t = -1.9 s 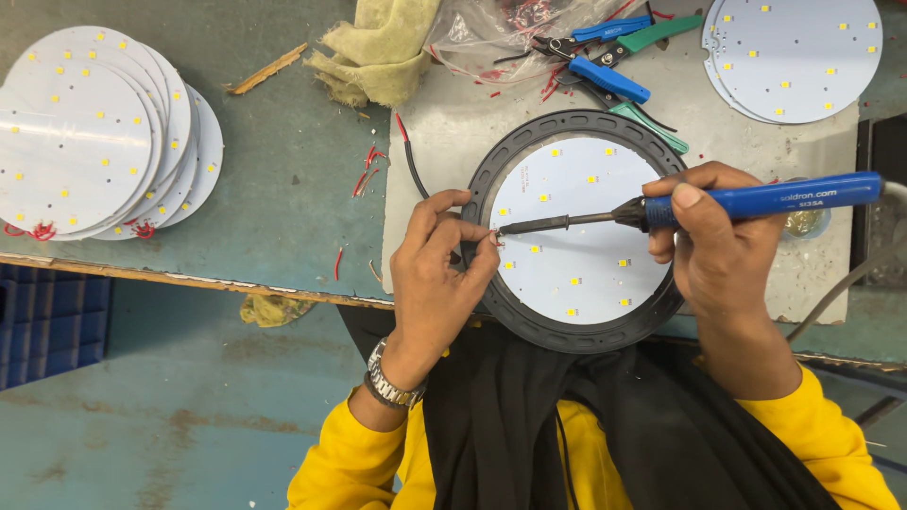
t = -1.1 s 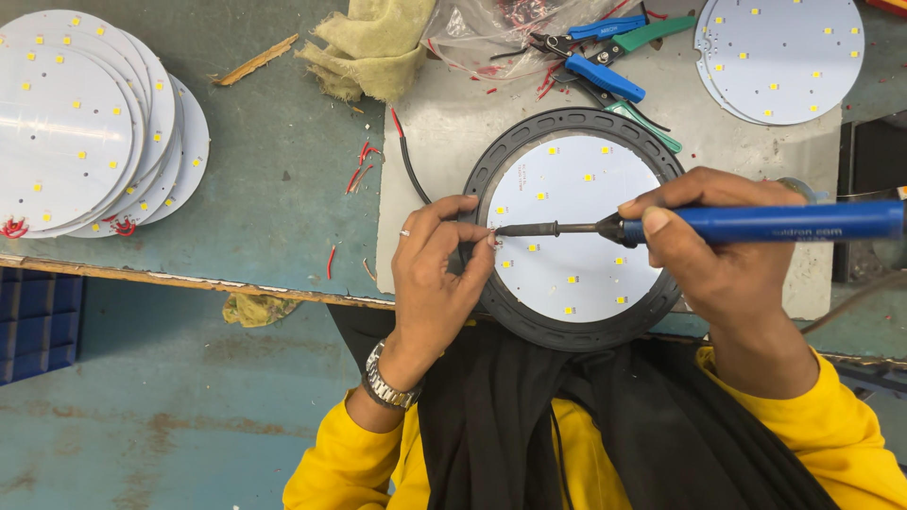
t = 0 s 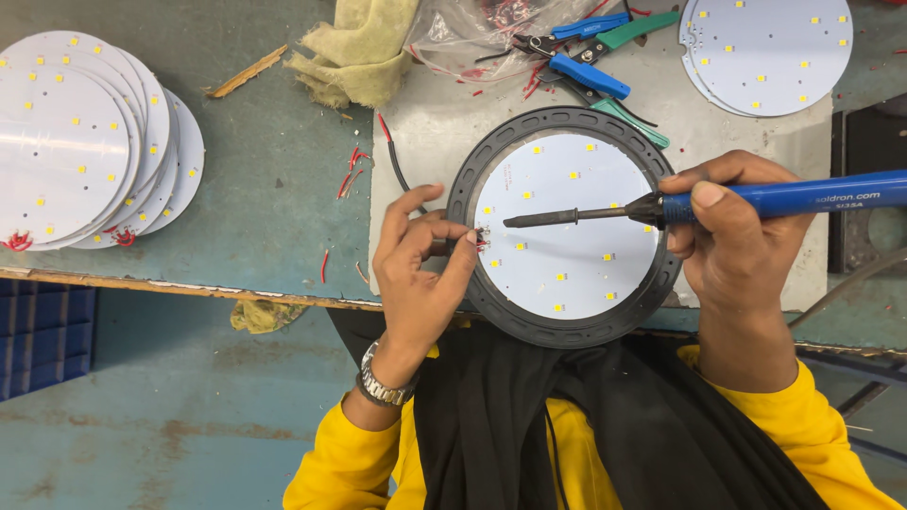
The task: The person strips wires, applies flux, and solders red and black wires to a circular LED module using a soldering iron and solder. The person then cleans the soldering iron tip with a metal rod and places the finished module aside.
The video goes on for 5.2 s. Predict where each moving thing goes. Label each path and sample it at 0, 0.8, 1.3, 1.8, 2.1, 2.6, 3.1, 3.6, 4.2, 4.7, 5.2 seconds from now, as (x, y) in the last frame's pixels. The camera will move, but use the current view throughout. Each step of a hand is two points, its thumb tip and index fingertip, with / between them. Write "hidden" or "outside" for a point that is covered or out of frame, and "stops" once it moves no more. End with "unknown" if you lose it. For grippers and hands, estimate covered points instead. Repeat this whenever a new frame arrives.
blue soldering iron: (692, 207) (710, 183) (679, 218) (674, 235) (662, 258) (656, 259) (659, 256) (668, 253) (722, 242) (664, 261) (656, 241)
left hand: (471, 241)/(465, 232) (474, 236)/(469, 230) (468, 245)/(461, 237) (469, 247)/(462, 244) (470, 247)/(461, 244) (469, 244)/(458, 239) (465, 243)/(455, 240) (460, 248)/(453, 246) (465, 250)/(458, 246) (465, 238)/(449, 224) (472, 237)/(454, 213)
right hand: (715, 187)/(692, 201) (752, 157)/(714, 172) (718, 201)/(684, 216) (702, 223)/(672, 227) (669, 245)/(651, 242) (642, 243)/(628, 236) (634, 241)/(619, 234) (647, 235)/(629, 230) (773, 240)/(751, 239) (660, 249)/(644, 242) (631, 221)/(618, 220)

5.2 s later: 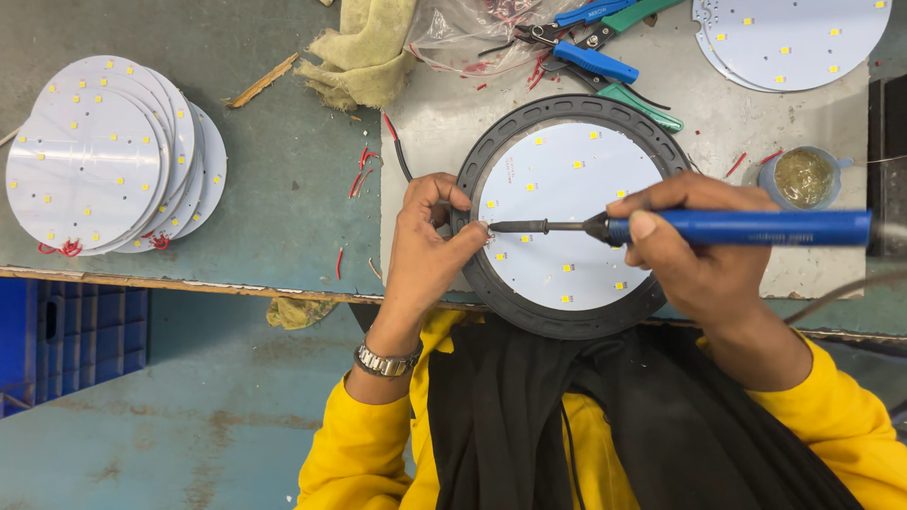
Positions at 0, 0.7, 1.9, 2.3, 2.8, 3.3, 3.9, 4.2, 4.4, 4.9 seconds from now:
blue soldering iron: (666, 227) (656, 230) (677, 190) (667, 210) (685, 231) (679, 174) (656, 156) (652, 161) (679, 165) (685, 179)
left hand: (483, 229)/(465, 207) (480, 224)/(462, 201) (484, 230)/(473, 228) stops
right hand: (639, 207)/(627, 206) (629, 211)/(621, 209) (655, 175)/(642, 180) (636, 196)/(626, 196) (677, 215)/(668, 212) (671, 158)/(658, 174) (621, 152)/(610, 154) (617, 161)/(608, 161) (659, 153)/(649, 161) (673, 164)/(661, 176)

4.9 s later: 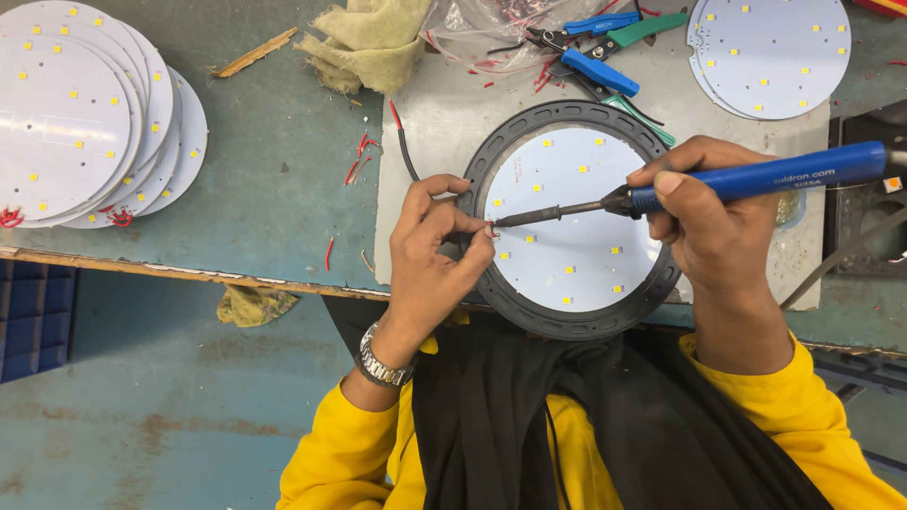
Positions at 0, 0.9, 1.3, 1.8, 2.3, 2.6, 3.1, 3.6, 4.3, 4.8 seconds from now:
blue soldering iron: (677, 193) (666, 251) (717, 219) (671, 182) (621, 120) (601, 107) (683, 115) (781, 246) (865, 304) outside
round LED module in black housing: (575, 218) (573, 218) (574, 219) (576, 219) (576, 221) (578, 220) (576, 220) (570, 223) (518, 241) outside
left hand: (484, 233)/(474, 226) (483, 232)/(474, 228) (483, 234)/(474, 229) (481, 230)/(466, 209) (495, 232)/(475, 192) (495, 232)/(474, 192) (493, 230)/(475, 196) (480, 188)/(460, 197) (441, 148)/(446, 175) outside
right hand: (668, 178)/(654, 188) (652, 237)/(649, 239) (753, 209)/(723, 218) (686, 160)/(661, 179) (635, 88)/(618, 110) (605, 71)/(590, 87) (717, 79)/(697, 89) (837, 236)/(793, 240) outside/(895, 302) outside

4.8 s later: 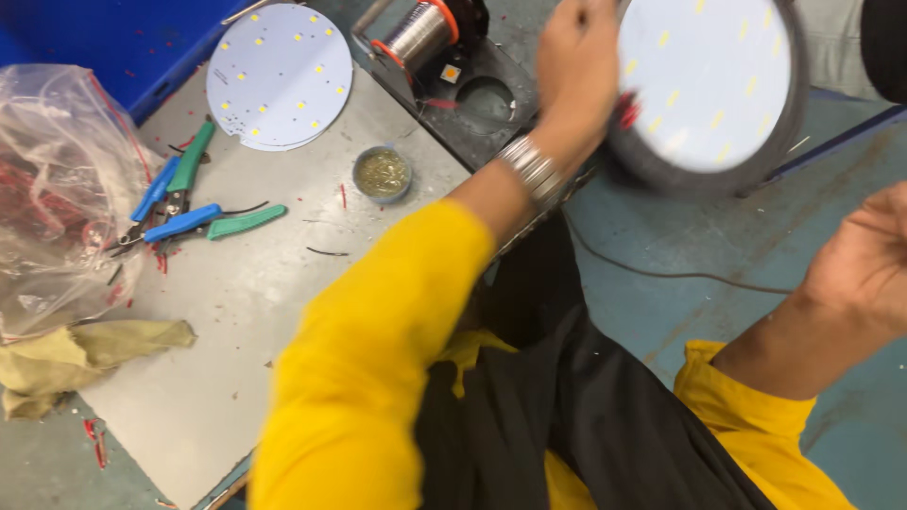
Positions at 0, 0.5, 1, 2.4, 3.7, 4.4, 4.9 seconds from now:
blue soldering iron: (713, 175) (893, 206) (517, 300) (503, 278) (383, 284) (448, 341) (468, 297)
round LED module in black housing: (704, 78) outside outside stops
left hand: outside/(599, 16) outside (220, 299)/(247, 280) (519, 302)/(534, 289) (378, 298)/(409, 313) (487, 343)/(475, 359) (505, 305)/(491, 329)
right hand: outside outside/(874, 237) (519, 327)/(515, 307) (515, 295)/(535, 277) (603, 220)/(639, 193) (474, 200)/(486, 196) (515, 183)/(511, 180)

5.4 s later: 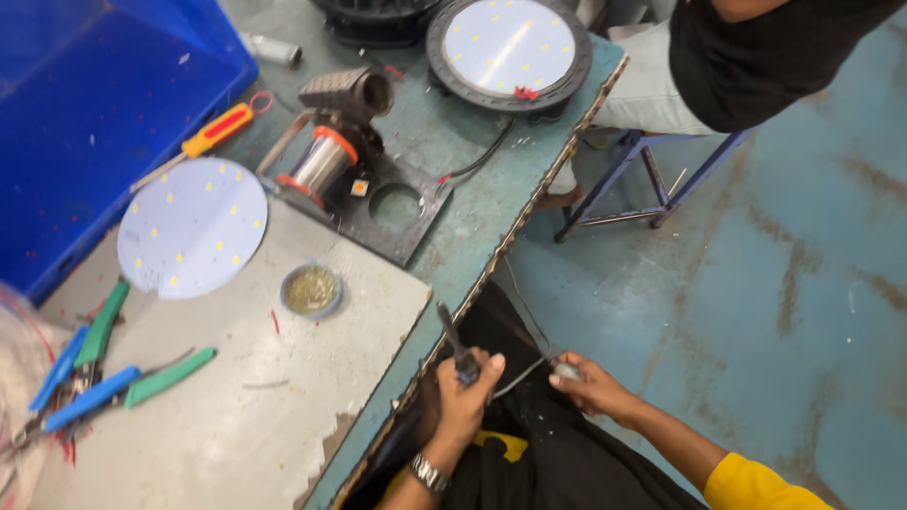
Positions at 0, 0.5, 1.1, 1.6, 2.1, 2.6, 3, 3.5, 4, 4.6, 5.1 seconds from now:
long metal file with handle: (546, 351) (559, 327) (555, 325) (550, 325) (555, 326) (561, 328) (564, 319) (564, 308) (572, 308) (569, 300) (573, 298)
left hand: (498, 361)/(481, 387) (503, 359)/(487, 383) (498, 365)/(499, 383) (499, 364)/(499, 379) (512, 367)/(503, 383) (505, 357)/(496, 363) (506, 355)/(487, 361) (492, 349)/(486, 363) (510, 356)/(489, 384) stops
right hand: (547, 373)/(546, 366) (571, 353)/(552, 350) (568, 352)/(550, 348) (563, 356)/(544, 351) (570, 359)/(550, 353) (576, 363)/(556, 355) (581, 360)/(561, 348) (579, 351)/(564, 345) stops

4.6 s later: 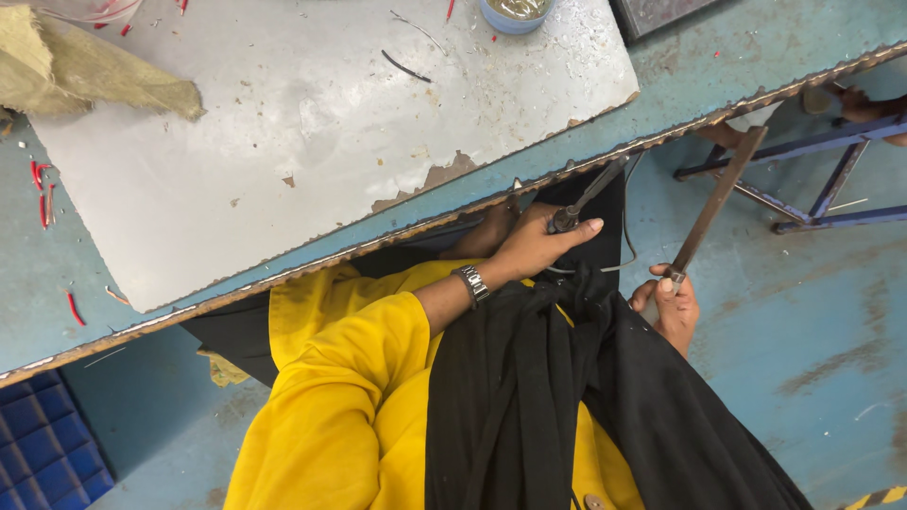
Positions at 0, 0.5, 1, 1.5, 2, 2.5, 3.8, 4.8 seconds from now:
blue soldering iron: (565, 220) (565, 226) (557, 225) (545, 222) (555, 217) (561, 212) (563, 244) (555, 248)
long metal file with handle: (701, 227) (709, 227) (707, 217) (690, 215) (673, 216) (677, 200) (621, 225) (607, 206)
left hand: (599, 227)/(557, 246) (598, 237)/(558, 251) (590, 237)/(550, 249) (578, 229)/(545, 248) (589, 225)/(557, 241) (596, 213)/(562, 240) (599, 239)/(585, 242) (597, 229)/(584, 224)
right hand: (664, 272)/(651, 261) (668, 274)/(660, 259) (668, 268)/(659, 245) (660, 268)/(647, 238) (646, 294)/(653, 246) (656, 281)/(656, 233) (637, 313)/(642, 255) (634, 284)/(631, 219)

